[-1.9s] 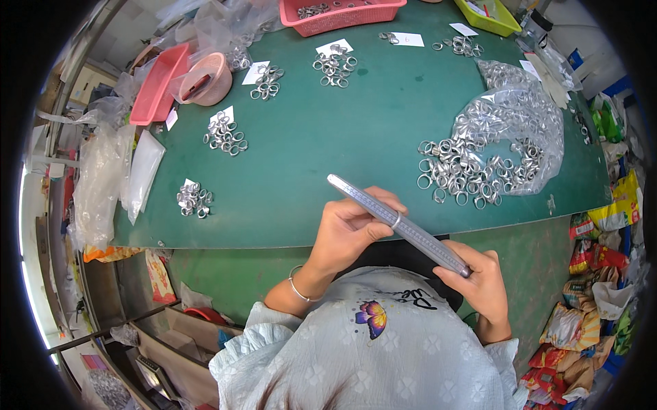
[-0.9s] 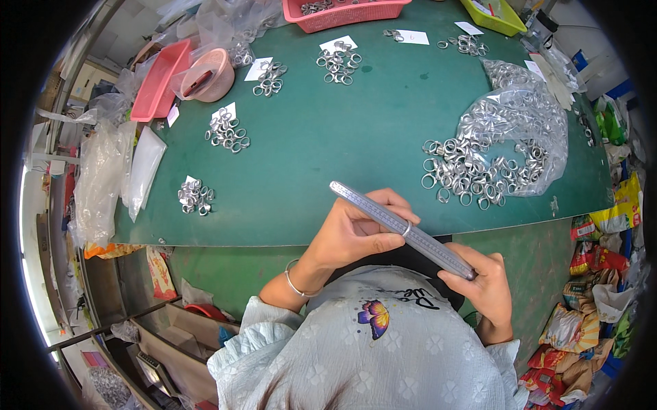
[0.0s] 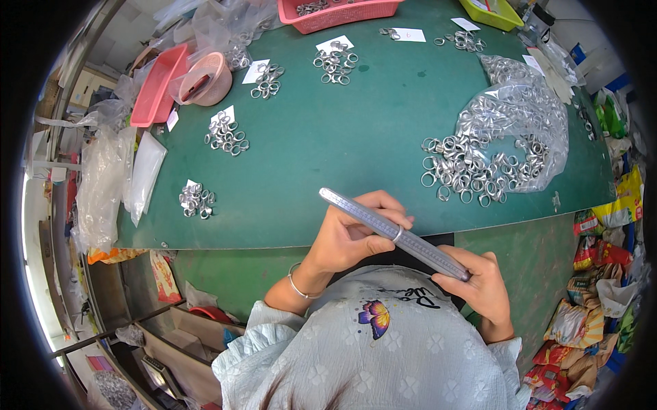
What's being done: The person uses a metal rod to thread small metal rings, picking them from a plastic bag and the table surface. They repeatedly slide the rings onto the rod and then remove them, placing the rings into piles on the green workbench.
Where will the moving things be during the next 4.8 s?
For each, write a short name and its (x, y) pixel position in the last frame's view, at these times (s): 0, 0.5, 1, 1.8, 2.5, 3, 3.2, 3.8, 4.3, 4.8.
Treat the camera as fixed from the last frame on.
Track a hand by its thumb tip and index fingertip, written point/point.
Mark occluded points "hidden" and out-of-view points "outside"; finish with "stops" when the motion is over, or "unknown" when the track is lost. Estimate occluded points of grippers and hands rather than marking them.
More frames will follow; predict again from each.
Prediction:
tapered metal ring-sizing rod: (395, 234) (395, 235) (393, 232) (400, 222) (397, 230) (419, 208) (419, 205) (421, 200) (419, 200) (405, 212)
small silver ring: (398, 235) (400, 236) (398, 234) (400, 223) (398, 233) (403, 221) (403, 220) (404, 214) (402, 209) (391, 214)
left hand: (395, 248)/(405, 225) (395, 250)/(407, 228) (394, 252)/(405, 226) (400, 240)/(406, 210) (399, 247)/(406, 219) (404, 239)/(411, 215) (402, 233)/(409, 215) (405, 230)/(415, 208) (402, 224)/(411, 205) (390, 227)/(400, 205)
right hand: (434, 279)/(437, 254) (433, 278)/(437, 251) (432, 275)/(437, 251) (437, 269)/(441, 244) (434, 272)/(440, 247) (440, 263)/(444, 237) (440, 260)/(445, 233) (441, 257)/(446, 232) (440, 258)/(445, 233) (435, 264)/(441, 235)

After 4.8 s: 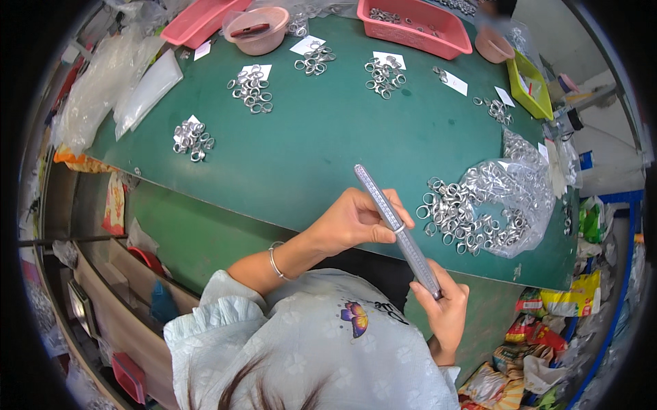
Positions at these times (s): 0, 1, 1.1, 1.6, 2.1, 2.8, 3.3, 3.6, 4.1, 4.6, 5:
tapered metal ring-sizing rod: (400, 232) (393, 238) (392, 238) (393, 235) (390, 236) (392, 232) (390, 238) (387, 240) (394, 239) (410, 227) (413, 226)
small silver ring: (399, 229) (398, 242) (397, 241) (397, 236) (393, 233) (395, 229) (394, 236) (393, 240) (399, 242) (409, 233) (407, 234)
left hand: (398, 239)/(408, 224) (394, 256)/(406, 237) (393, 256)/(405, 237) (395, 251)/(405, 233) (390, 246)/(399, 225) (394, 238)/(400, 223) (390, 249)/(400, 229) (390, 252)/(399, 232) (396, 257)/(407, 236) (400, 244)/(414, 218) (401, 244)/(413, 224)

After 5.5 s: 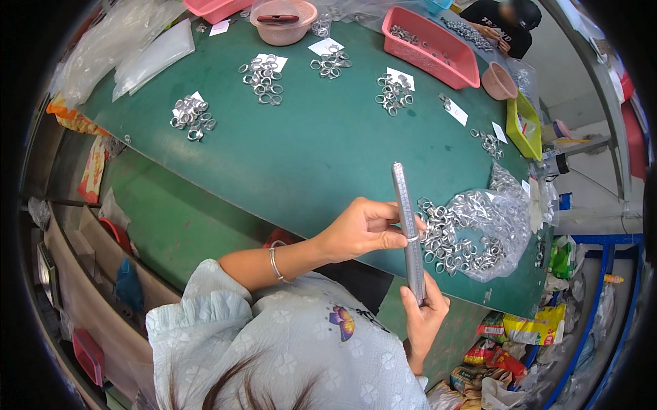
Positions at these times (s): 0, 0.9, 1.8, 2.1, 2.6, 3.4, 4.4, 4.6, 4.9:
tapered metal ring-sizing rod: (412, 234) (405, 240) (404, 244) (403, 246) (399, 251) (393, 247) (387, 259) (404, 250) (444, 245)
small silver ring: (413, 238) (410, 248) (413, 253) (412, 253) (409, 258) (405, 248) (341, 154) (389, 178) (426, 177)
left hand: (409, 247)/(419, 229) (402, 261)/(418, 237) (399, 257)/(414, 240) (397, 261)/(414, 242) (399, 272)/(416, 252) (396, 257)/(408, 243) (340, 154)/(354, 159) (380, 179)/(386, 180) (399, 186)/(426, 180)
right hand: (398, 290)/(415, 270) (397, 295)/(413, 276) (408, 300)/(424, 277) (409, 300)/(423, 276) (404, 302)/(420, 278) (396, 310)/(410, 284) (395, 304)/(407, 288) (407, 293)/(415, 282) (432, 286)/(438, 276)

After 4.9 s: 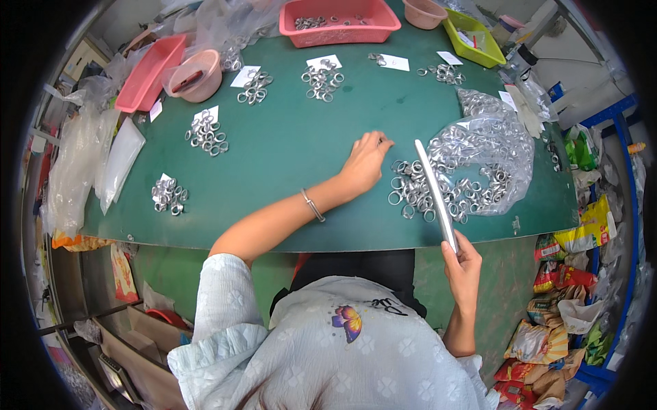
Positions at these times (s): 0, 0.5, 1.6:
tapered metal ring-sizing rod: (437, 197) (458, 194) (406, 234)
small silver ring: hidden (417, 167) (385, 216)
left hand: (369, 162)/(391, 143) (420, 172)/(416, 164) (384, 227)/(398, 203)
right hand: (443, 244)/(446, 231) (457, 238)/(458, 225) (431, 274)/(434, 253)

